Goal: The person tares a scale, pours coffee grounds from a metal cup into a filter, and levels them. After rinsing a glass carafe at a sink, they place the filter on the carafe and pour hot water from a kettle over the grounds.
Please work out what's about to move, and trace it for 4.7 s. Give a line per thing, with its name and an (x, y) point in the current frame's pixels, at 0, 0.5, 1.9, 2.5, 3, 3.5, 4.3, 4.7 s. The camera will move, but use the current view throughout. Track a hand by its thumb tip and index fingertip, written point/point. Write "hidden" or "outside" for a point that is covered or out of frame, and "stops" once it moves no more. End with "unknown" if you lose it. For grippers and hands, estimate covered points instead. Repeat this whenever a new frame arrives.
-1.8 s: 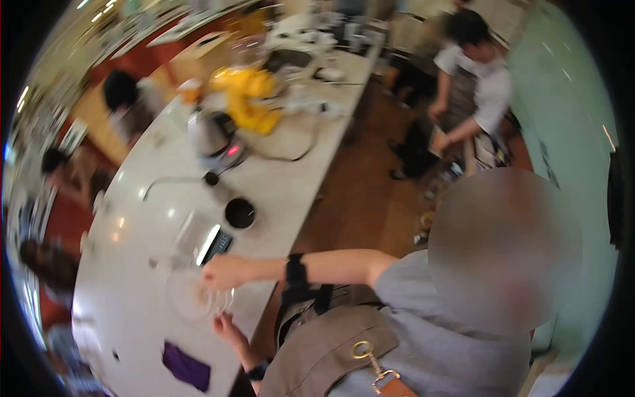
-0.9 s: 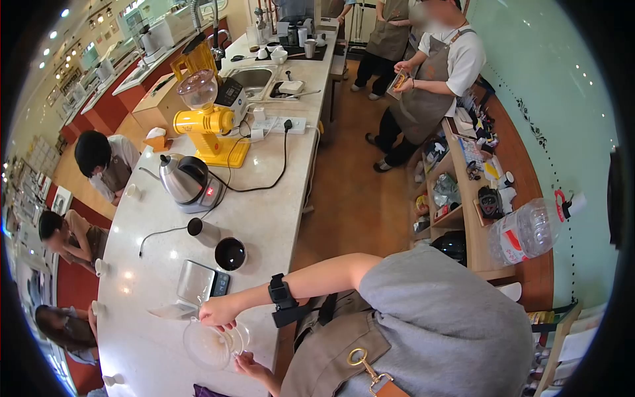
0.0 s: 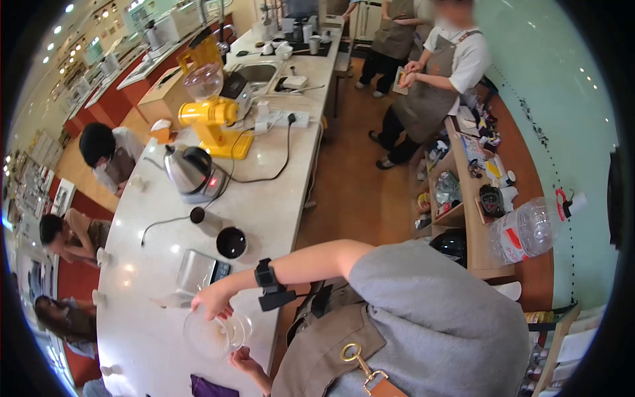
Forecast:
clear glass carafe: (234, 331) hidden (234, 310) (285, 248) (336, 107) (287, 59) (242, 75) (246, 71)
clear dripper with white paper filter: (209, 332) (216, 326) (222, 234) stops
left hand: (236, 348)/(236, 349) (238, 346)/(241, 341) (244, 337)/(243, 342) (274, 269)/(276, 283) (324, 114)/(330, 124) (283, 61)/(288, 69) (255, 83)/(254, 82) (255, 78)/(254, 78)
right hand: (213, 317)/(199, 311) (218, 307)/(204, 307) (235, 226)/(232, 213) (362, 208)/(356, 215) (414, 151)/(409, 155) (426, 140)/(422, 143) (400, 115)/(398, 118) (405, 123)/(403, 125)

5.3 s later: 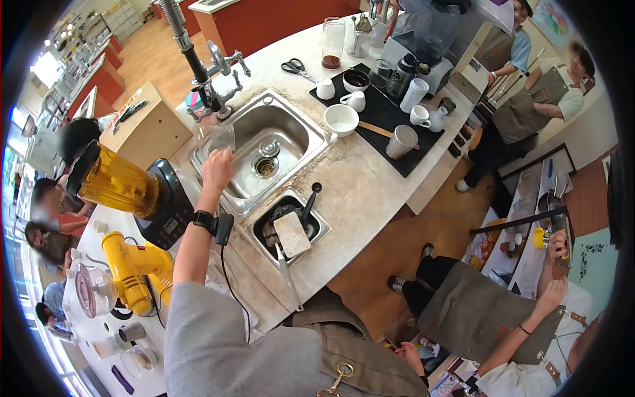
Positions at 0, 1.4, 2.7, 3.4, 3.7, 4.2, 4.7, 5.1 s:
clear glass carafe: (217, 141) (219, 361) outside (117, 371) stops
left hand: (236, 162)/(233, 164) (235, 360)/(240, 366) outside (121, 377)/(127, 383) (121, 372)/(127, 379) (121, 372)/(126, 377) (121, 380)/(119, 377) (126, 384)/(119, 379)
right hand: (405, 345)/(401, 343) (392, 335)/(387, 335) outside (136, 378)/(114, 355) (129, 376)/(113, 354) (131, 370)/(117, 351) stops

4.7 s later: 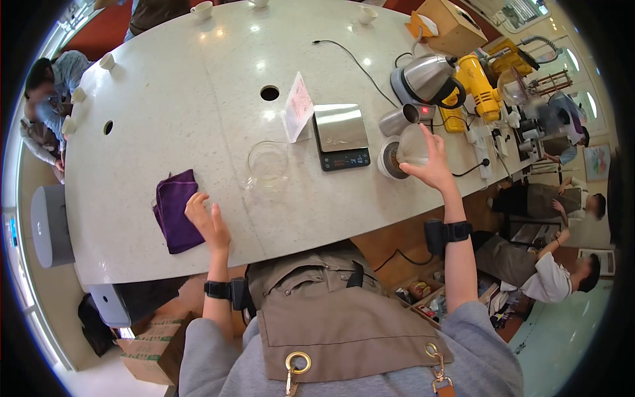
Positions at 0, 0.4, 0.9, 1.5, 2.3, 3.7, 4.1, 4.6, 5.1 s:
clear dripper with white paper filter: (412, 149) (415, 149) (414, 147) (267, 151) stops
stainless steel cup: (398, 120) (398, 120) (398, 120) (398, 120) (398, 120) (398, 120) (399, 119) (457, 136) (383, 179)
left hand: (214, 205)/(207, 196) (200, 222)/(187, 204) unknown
right hand: (403, 167)/(422, 124) (407, 166)/(424, 124) (408, 163)/(422, 124) (269, 191)/(237, 122) (334, 171)/(334, 181) (430, 139)/(426, 131) (388, 138)/(391, 112) (445, 160)/(438, 129) (403, 145)/(377, 137)

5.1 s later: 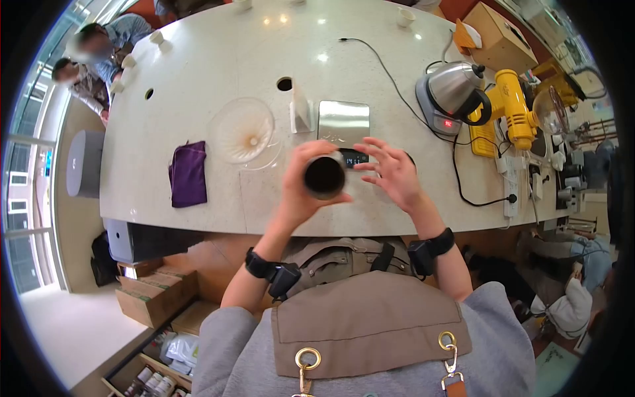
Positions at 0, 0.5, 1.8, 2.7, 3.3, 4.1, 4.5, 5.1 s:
stainless steel cup: (324, 176) (333, 201) (330, 192) (332, 181) (339, 189) (361, 186) (364, 179) (364, 173)
left hand: (353, 196)/(336, 153) (349, 219)/(333, 178) (346, 208)/(341, 171) (341, 209)/(330, 158) (360, 215)/(342, 158) (355, 210)/(362, 166) (378, 203)/(373, 161) (368, 182)/(362, 147)
right hand: (385, 150)/(364, 138) (355, 155)/(340, 158) (354, 160)/(338, 164) (346, 149)/(331, 154) (355, 146)/(342, 147) (357, 162)/(340, 169) (370, 162)/(359, 160) (357, 152)/(340, 154)

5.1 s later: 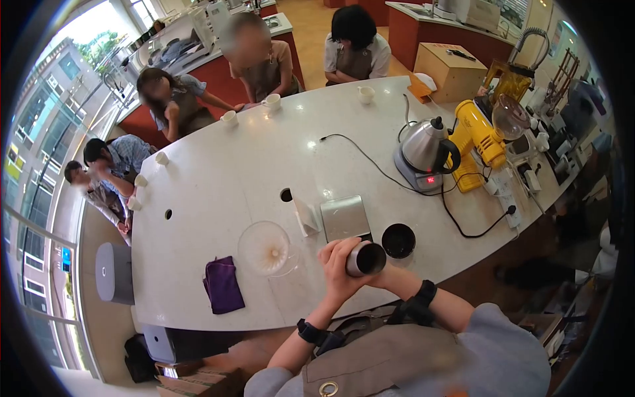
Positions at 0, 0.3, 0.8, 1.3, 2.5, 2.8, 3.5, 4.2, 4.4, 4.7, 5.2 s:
stainless steel cup: (365, 259) (348, 271) (317, 263) (296, 225) (246, 241) (242, 240) (259, 242) (258, 243) (254, 233) (263, 226) (276, 247)
left hand: (372, 264)/(357, 241) (364, 273)/(341, 253) (317, 284)/(298, 260) (208, 253)/(231, 222) (189, 246)/(232, 227) (240, 256)/(231, 220) (271, 259)/(257, 225) (271, 254)/(253, 220) (268, 248)/(250, 213) (222, 254)/(228, 217) (252, 276)/(228, 246)
right hand: (358, 242)/(345, 248) (351, 243)/(337, 256) (334, 241)/(318, 253) (308, 196)/(305, 211) (247, 253)/(242, 219) (243, 254)/(235, 217) (233, 285)/(211, 235) (252, 276)/(230, 228) (251, 255)/(237, 218) (266, 206)/(270, 198) (276, 212)/(257, 231)

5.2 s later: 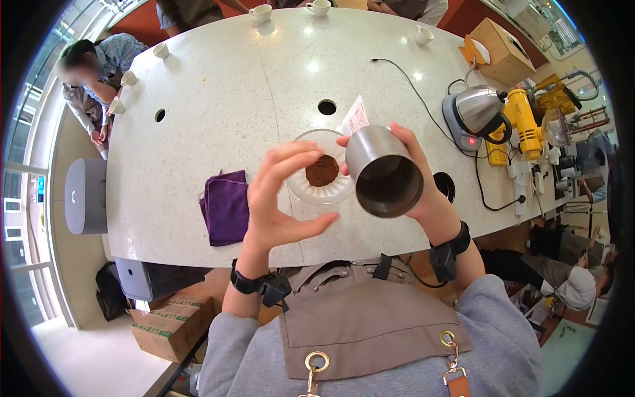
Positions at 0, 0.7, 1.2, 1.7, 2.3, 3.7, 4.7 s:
clear dripper with white paper filter: (321, 168) (321, 168) (320, 163) (320, 169) (332, 173) (468, 183) (461, 179)
stainless steel cup: (383, 171) (231, 146) (249, 141) stops
left hand: (333, 207)/(317, 156) (247, 145)/(228, 140) (265, 147)/(243, 131) (269, 202)/(253, 181) (352, 203)/(299, 143) (468, 181)/(462, 146) (443, 176)/(445, 138)
right hand: (396, 123)/(348, 141) (392, 162)/(383, 145) (324, 194)/(326, 145) (368, 199)/(365, 167) (365, 173)/(352, 154) (485, 189)/(471, 170) (502, 166)/(474, 140)

